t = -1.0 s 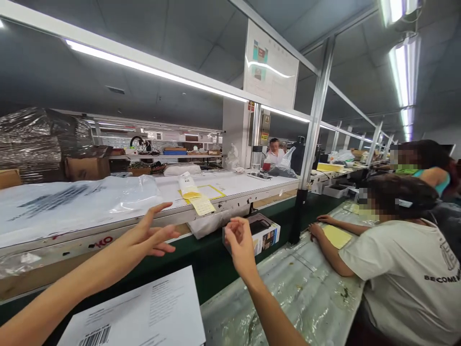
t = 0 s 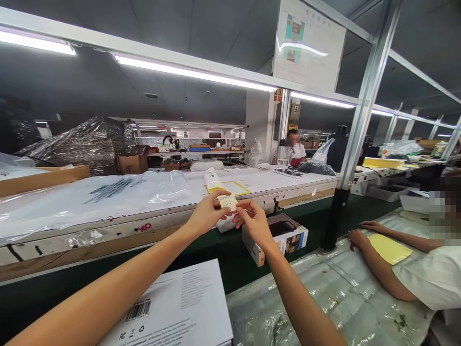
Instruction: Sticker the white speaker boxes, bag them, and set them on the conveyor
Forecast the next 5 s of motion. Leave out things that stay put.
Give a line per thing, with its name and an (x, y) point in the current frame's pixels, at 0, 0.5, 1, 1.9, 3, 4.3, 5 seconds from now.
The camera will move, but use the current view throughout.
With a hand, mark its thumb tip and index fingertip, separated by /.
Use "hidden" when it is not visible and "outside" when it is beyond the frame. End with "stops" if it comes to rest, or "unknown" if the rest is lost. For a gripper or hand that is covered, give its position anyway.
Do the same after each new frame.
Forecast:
left hand: (234, 209)/(231, 196) (239, 207)/(231, 197) (239, 203)/(229, 196) (238, 204)/(230, 195) outside/(120, 293) outside/(118, 309) outside/(120, 309)
right hand: (235, 208)/(236, 208) (236, 209)/(233, 207) (234, 208)/(233, 206) (237, 211)/(233, 210) (135, 337)/(141, 343) (146, 323)/(152, 330) (153, 324)/(155, 334)

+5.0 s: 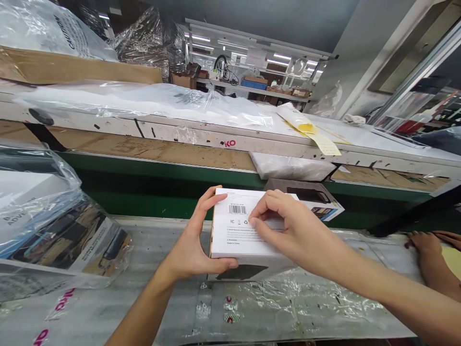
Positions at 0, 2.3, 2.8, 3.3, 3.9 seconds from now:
clear plastic bag with printed warning: (180, 104) (185, 116) (168, 123) (169, 271) outside
left hand: (237, 266)/(224, 197) (83, 29)/(79, 38) unknown

